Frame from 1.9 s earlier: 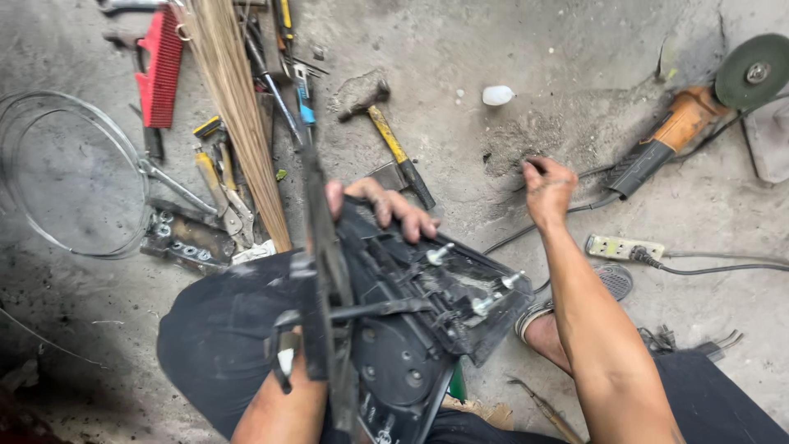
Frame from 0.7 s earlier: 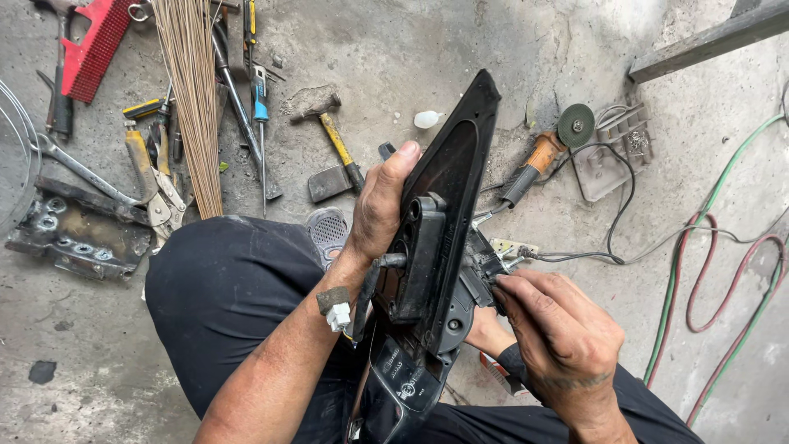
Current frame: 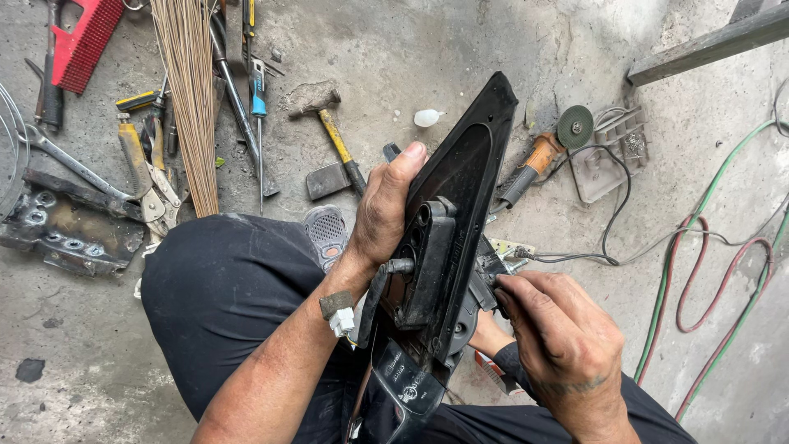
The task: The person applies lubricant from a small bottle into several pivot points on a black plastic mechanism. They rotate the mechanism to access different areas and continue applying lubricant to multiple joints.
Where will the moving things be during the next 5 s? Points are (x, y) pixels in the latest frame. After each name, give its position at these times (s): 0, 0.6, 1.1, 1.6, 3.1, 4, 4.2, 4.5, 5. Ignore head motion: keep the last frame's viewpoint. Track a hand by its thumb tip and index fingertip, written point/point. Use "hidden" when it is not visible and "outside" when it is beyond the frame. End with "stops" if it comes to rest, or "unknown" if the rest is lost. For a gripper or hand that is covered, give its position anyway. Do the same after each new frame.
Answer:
black plastic car side mirror assembly: (444, 274) (445, 271) (439, 270) (433, 275) (417, 272) (374, 243) (377, 253) (392, 268) (402, 284)
small white squeeze bottle with orange label: (427, 117) (427, 117) (427, 117) (427, 117) (427, 117) (433, 122) (469, 154) (552, 264) (574, 311)
left hand: (410, 147)/(452, 191) (412, 146)/(455, 186) (408, 146)/(448, 176) (402, 145)/(447, 184) (375, 151)/(425, 191) (314, 134)/(357, 172) (321, 144)/(364, 178) (346, 145)/(383, 183) (364, 160)/(412, 203)
right hand: (504, 296)/(509, 274) (506, 297)/(512, 273) (505, 301)/(513, 273) (512, 307)/(515, 283) (537, 268)/(541, 258) (427, 110)/(436, 95) (462, 152)/(475, 136) (549, 272)/(568, 245) (567, 329)/(570, 294)

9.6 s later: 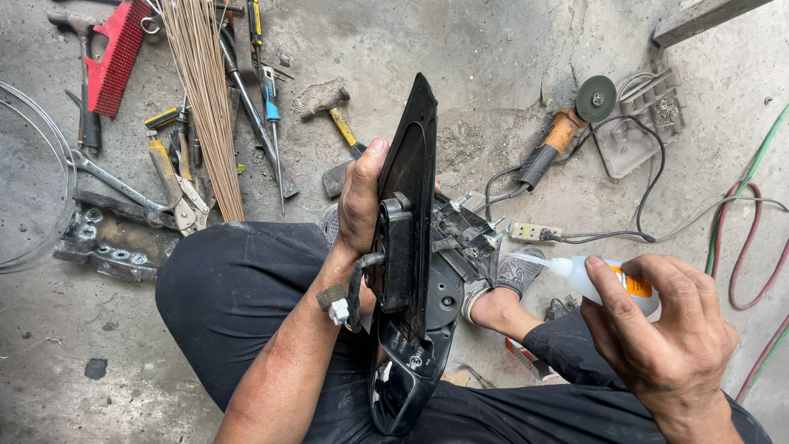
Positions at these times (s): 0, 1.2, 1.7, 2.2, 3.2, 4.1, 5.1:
small white squeeze bottle with orange label: (609, 284) (597, 290) stops
right hand: (593, 302)/(593, 262) (583, 310)/(582, 269) (581, 310)/(579, 270) (582, 308)/(578, 270) (583, 309)/(582, 269) (581, 308)/(577, 271) (582, 309)/(579, 274)

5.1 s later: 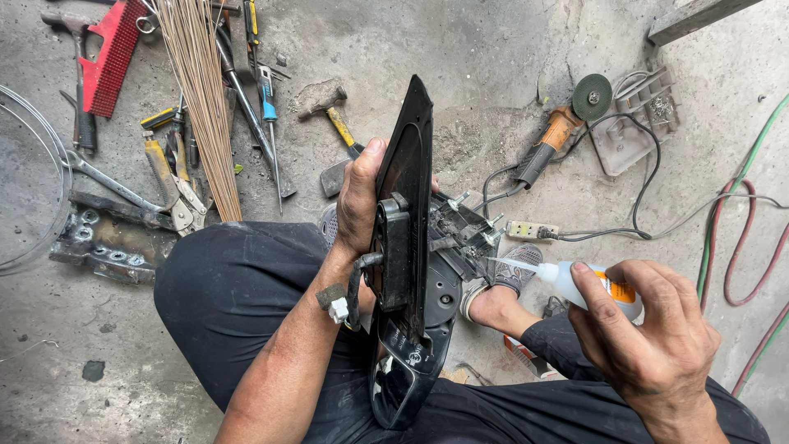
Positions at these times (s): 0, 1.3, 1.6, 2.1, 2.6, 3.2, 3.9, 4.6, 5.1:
black plastic car side mirror assembly: (417, 261) (420, 263) (423, 269) (409, 244) (419, 216) (399, 280) (388, 293) (381, 293) (388, 295)
small white squeeze bottle with orange label: (594, 286) (603, 286) (592, 257) (454, 141) (423, 113) stops
left hand: (371, 143)/(425, 173) (374, 145)/(428, 175) (365, 157)/(416, 176) (340, 165)/(373, 190) (350, 165)/(374, 187) (405, 218)/(399, 224) (439, 313)/(407, 252) (390, 262)/(390, 255) (348, 181)/(373, 213)
right hand: (583, 304)/(579, 268) (590, 305)/(592, 266) (588, 263)/(606, 239) (455, 134)/(464, 115) (433, 102)/(435, 74) (417, 293)/(397, 292) (408, 293)/(384, 311) (411, 295)/(384, 305) (423, 343)/(420, 308)

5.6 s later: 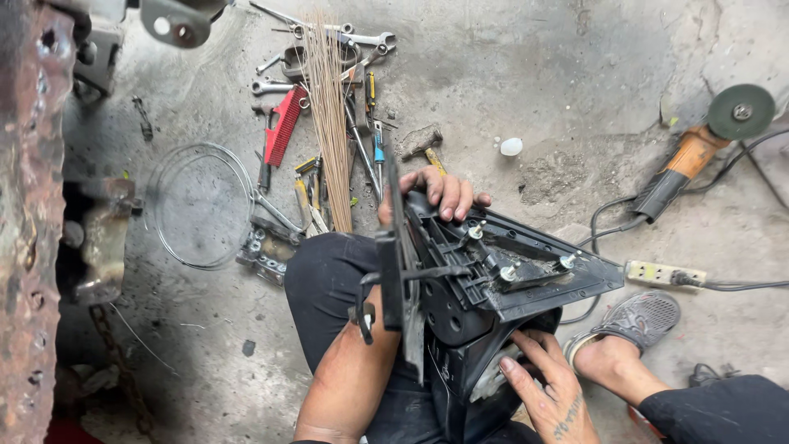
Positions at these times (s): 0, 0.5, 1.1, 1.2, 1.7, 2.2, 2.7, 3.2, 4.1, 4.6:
black plastic car side mirror assembly: (459, 286) (456, 287) (450, 303) (450, 308) (445, 339) (454, 324) (446, 313) (452, 304) (469, 258) (469, 245)
left hand: (411, 172)/(429, 203) (414, 168)/(426, 193) (389, 199)/(419, 224) (382, 207)/(411, 234) (377, 289)/(393, 305) (387, 329)/(394, 325) (398, 327)/(402, 324) (400, 301)/(401, 307) (436, 270)/(422, 284) (432, 253)/(412, 275)
right hand: (507, 366)/(512, 335) (493, 380)/(503, 341) (484, 383)/(481, 351) (493, 373)/(478, 343) (488, 362)/(471, 353) (523, 385)/(527, 331) (540, 432)/(512, 393) (540, 401)/(506, 365) (549, 187)/(550, 167) (536, 174)/(528, 159)

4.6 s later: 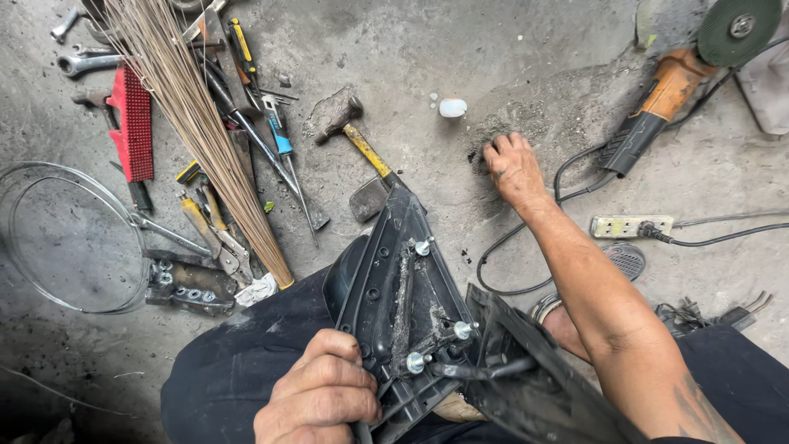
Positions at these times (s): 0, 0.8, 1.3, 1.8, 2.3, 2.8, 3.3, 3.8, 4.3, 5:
black plastic car side mirror assembly: (413, 364) outside outside outside outside outside outside outside outside outside
left hand: (359, 422)/(339, 432) outside outside outside outside outside outside outside outside outside
right hand: (485, 147)/(473, 128) (570, 207)/(568, 191) outside outside outside outside outside outside outside outside

